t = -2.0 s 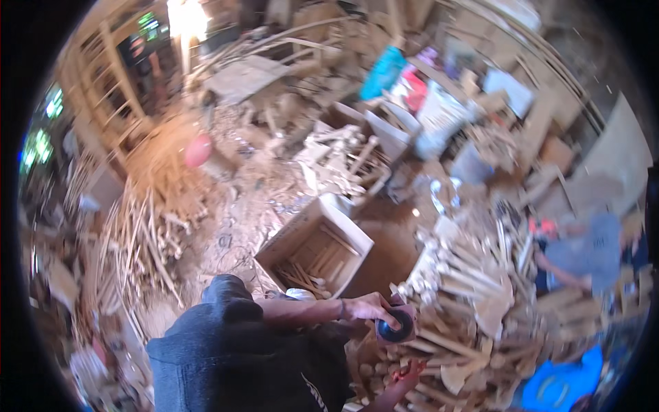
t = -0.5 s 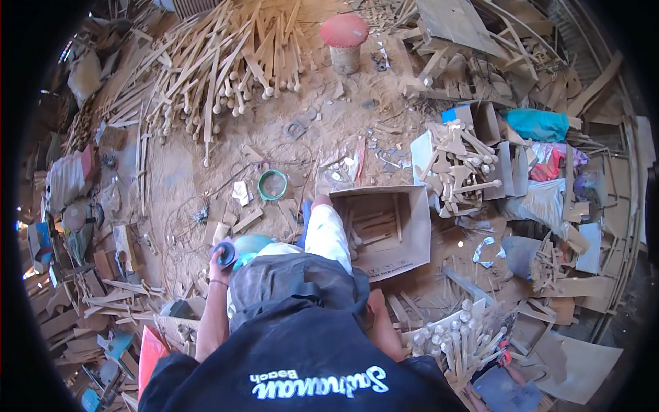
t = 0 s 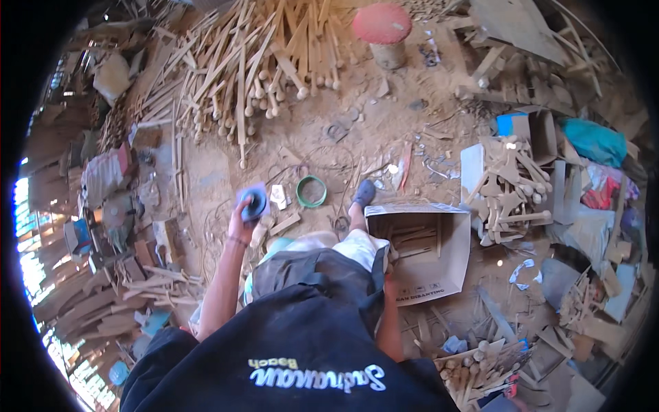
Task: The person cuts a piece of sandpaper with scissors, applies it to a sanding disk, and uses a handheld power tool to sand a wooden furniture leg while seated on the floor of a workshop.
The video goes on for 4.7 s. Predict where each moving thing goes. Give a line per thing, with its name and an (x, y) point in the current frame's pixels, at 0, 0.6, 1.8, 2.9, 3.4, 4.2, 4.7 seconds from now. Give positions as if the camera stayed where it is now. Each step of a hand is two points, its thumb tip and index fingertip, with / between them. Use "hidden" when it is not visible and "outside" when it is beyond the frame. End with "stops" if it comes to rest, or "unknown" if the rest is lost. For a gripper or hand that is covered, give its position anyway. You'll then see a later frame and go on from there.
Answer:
black round sanding disk: (252, 203) (219, 246) (181, 243) (123, 218) (107, 194) (94, 143) (129, 126)
reddish sandpaper square: (252, 201) (220, 246) hidden (123, 219) (108, 187) (95, 142) (129, 126)
red-handled scissors: hidden (425, 205) hidden (111, 151) (105, 197) (115, 193) (147, 171)
left hand: (248, 199)/(252, 195) (212, 248)/(219, 243) (173, 243)/(187, 248) (120, 220)/(125, 222) (105, 195)/(110, 195) (93, 142)/(96, 141) (127, 126)/(131, 124)
right hand: (387, 271)/(382, 282) (421, 198)/(421, 203) (200, 137)/(207, 137) (114, 153)/(115, 150) (105, 194)/(105, 192) (114, 192)/(115, 193) (147, 171)/(148, 174)

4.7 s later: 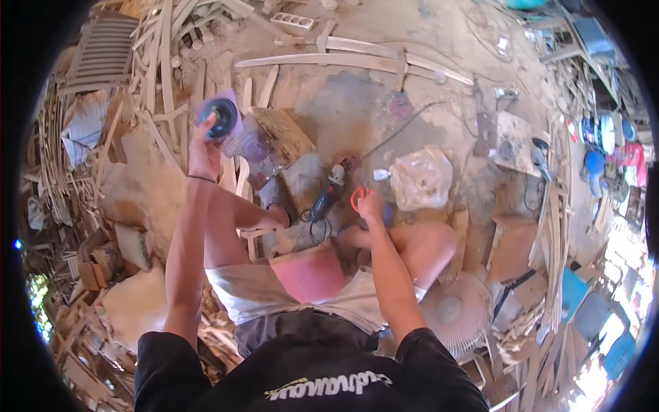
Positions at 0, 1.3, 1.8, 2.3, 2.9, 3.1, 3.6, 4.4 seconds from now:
black round sanding disk: (217, 117) (258, 187) (316, 190) (280, 164) (276, 166) (281, 170) stops
reddish sandpaper square: (218, 116) (257, 191) (317, 193) (281, 168) (276, 170) (280, 172) stops
stained wooden block: (280, 141) (300, 151) (294, 153) stops
left hand: (212, 117)/(216, 111) (248, 191)/(253, 180) (311, 191)/(318, 189) (278, 165)/(280, 160) (277, 164)/(272, 164) (282, 167)/(278, 170) (285, 171)/(267, 168) (290, 181)/(268, 166)
right hand: (360, 196)/(366, 196) (301, 177)/(305, 173) (332, 193)/(327, 184) (363, 188)/(361, 186) (406, 259)/(413, 255) (399, 267)/(403, 260) (405, 277)/(412, 274) (372, 161)/(375, 165)

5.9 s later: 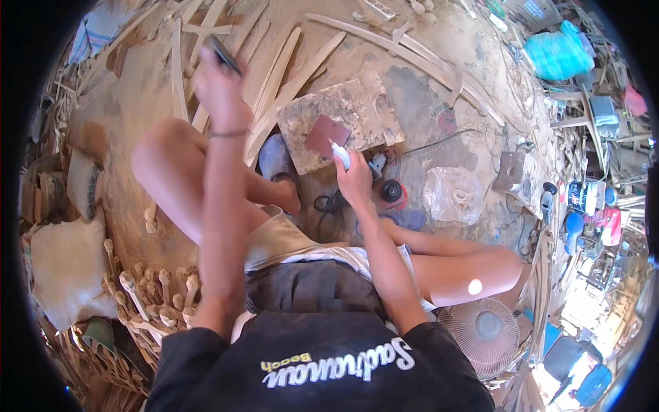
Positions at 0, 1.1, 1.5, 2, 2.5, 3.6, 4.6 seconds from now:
black round sanding disk: (223, 56) (134, 40) (132, 44) (132, 43) (136, 41) (144, 34) (143, 33)
small white glue bottle: (340, 154) (339, 150) (343, 141) (340, 140) (334, 138) (324, 149) (338, 166)
left hand: (202, 53)/(225, 52) (130, 40)/(151, 22) (125, 44)/(145, 29) (128, 42)/(148, 26) (132, 40)/(150, 25) (136, 34)/(156, 19) (136, 33)/(157, 18)
right hand: (338, 157)/(346, 154) (336, 152)/(346, 152) (339, 143)/(349, 146) (335, 141)/(345, 144) (328, 142)/(339, 144) (319, 152)/(329, 154) (333, 168)/(343, 169)

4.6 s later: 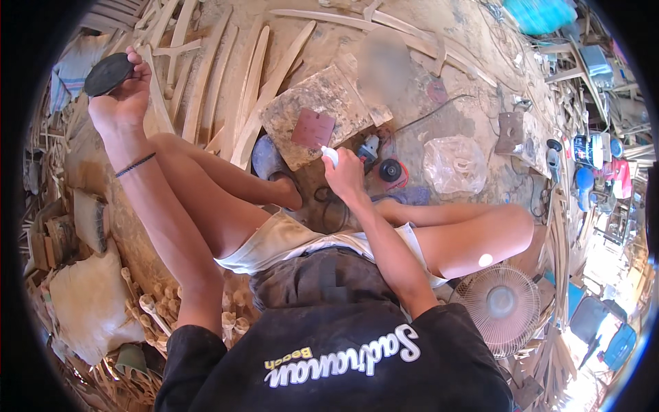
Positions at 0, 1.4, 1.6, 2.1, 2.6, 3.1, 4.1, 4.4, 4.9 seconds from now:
black round sanding disk: (109, 74) (109, 74) (109, 75) (111, 74) (115, 78) (218, 86) (317, 133) stops
small white glue bottle: (329, 156) (339, 146) (340, 139) (339, 137) (337, 132) (348, 98) stops
left hand: (103, 76)/(118, 57) (105, 76)/(120, 56) (106, 77)/(120, 57) (103, 77)/(121, 56) (111, 78)/(123, 61) (211, 81)/(206, 83) (314, 152)/(295, 126) stops
right hand: (325, 158)/(336, 157) (335, 147)/(345, 149) (334, 141)/(345, 144) (333, 136)/(343, 139) (334, 133)/(344, 135) (347, 104)/(355, 94) (316, 141)/(323, 125) stops

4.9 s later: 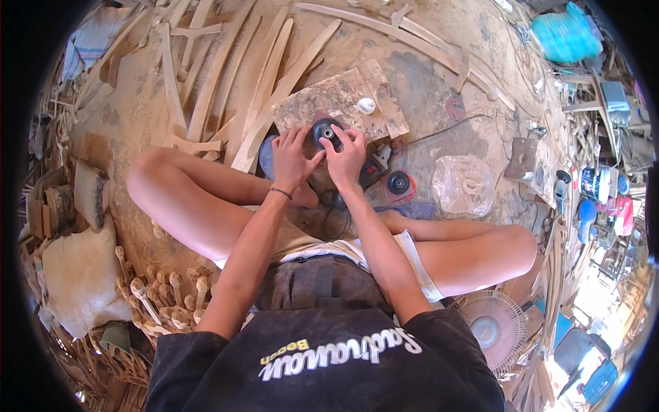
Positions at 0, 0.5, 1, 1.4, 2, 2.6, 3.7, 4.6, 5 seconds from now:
left hand: (322, 152)/(310, 128) (324, 151)/(310, 129) (323, 152)/(310, 129) (323, 152)/(309, 129) (324, 151)/(309, 128) (324, 151)/(309, 128) (324, 151)/(311, 127) (312, 146)/(327, 116) (312, 146)/(314, 134)
right hand: (324, 141)/(335, 128) (339, 143)/(351, 126) (346, 146)/(355, 129) unknown

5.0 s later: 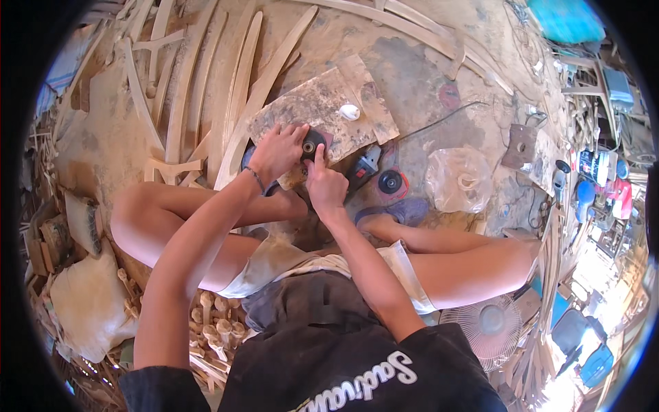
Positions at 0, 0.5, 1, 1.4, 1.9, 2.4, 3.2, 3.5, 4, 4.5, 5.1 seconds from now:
black round sanding disk: (311, 145) (308, 143) (305, 140) (310, 147) (308, 144) (310, 146) (307, 146) (305, 141) (304, 184) (320, 191) (318, 197)
reddish sandpaper square: (316, 144) hidden hidden hidden hidden hidden (309, 146) (305, 156) (297, 179) (320, 186) (318, 193)
left hand: (295, 157)/(296, 142) (293, 149)/(297, 139) (293, 148)/(298, 137) (296, 158)/(302, 138) (294, 156)/(303, 131) (295, 158)/(305, 130) (294, 158)/(307, 129) (296, 152)/(294, 123) (301, 176)/(300, 167) (316, 190)/(316, 183) (316, 197)/(318, 191)
right hand: (308, 164)/(321, 147) (314, 167)/(323, 137) (314, 147)/(319, 122) (311, 164)/(321, 132) (307, 166)/(320, 128) (305, 169)/(319, 129) (312, 161)/(325, 134) (306, 155)/(322, 132) (315, 195)/(322, 172) (327, 195)/(327, 189) (322, 199)/(326, 195)

